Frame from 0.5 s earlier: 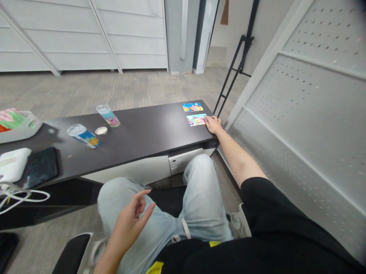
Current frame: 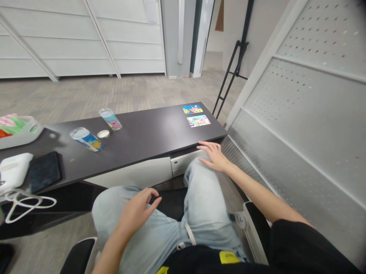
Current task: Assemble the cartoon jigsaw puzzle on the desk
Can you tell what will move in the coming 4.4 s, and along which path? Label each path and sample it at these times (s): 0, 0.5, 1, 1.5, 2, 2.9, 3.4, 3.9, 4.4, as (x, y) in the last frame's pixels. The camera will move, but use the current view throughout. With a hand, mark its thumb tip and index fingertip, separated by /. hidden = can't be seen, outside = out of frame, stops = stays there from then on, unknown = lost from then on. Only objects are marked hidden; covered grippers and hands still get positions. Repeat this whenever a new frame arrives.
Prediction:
blue cartoon jigsaw puzzle: (193, 110) (193, 110) (193, 110) (193, 110) (193, 110) (170, 120) (157, 133) (156, 134) (154, 135)
left hand: (159, 200)/(157, 201) (160, 214)/(162, 208) (156, 212)/(153, 203) (157, 204)/(157, 196) (151, 166)/(147, 157) (157, 140)/(144, 133) (158, 142)/(144, 131) (160, 143)/(144, 132) (153, 140)/(146, 133)
right hand: (200, 160)/(195, 149) (195, 181)/(190, 166) (191, 180)/(188, 165) (192, 178)/(189, 163) (195, 164)/(194, 147) (166, 127)/(168, 123) (164, 137)/(165, 130) stops

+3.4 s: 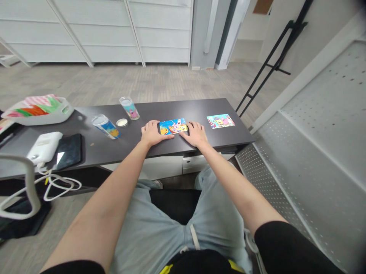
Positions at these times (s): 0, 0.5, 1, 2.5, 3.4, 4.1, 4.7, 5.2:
left hand: (173, 136)/(161, 122) (175, 138)/(160, 124) (168, 134)/(162, 125) (164, 134)/(163, 122) (173, 132)/(169, 120) (171, 131)/(164, 124) (171, 133)/(165, 130) (171, 132)/(167, 134)
right hand: (180, 132)/(182, 125) (178, 133)/(181, 126) (177, 134)/(181, 126) (174, 136)/(174, 120) (174, 127)/(173, 117) (173, 129)/(173, 124) (177, 122)/(179, 118) (173, 129)/(180, 125)

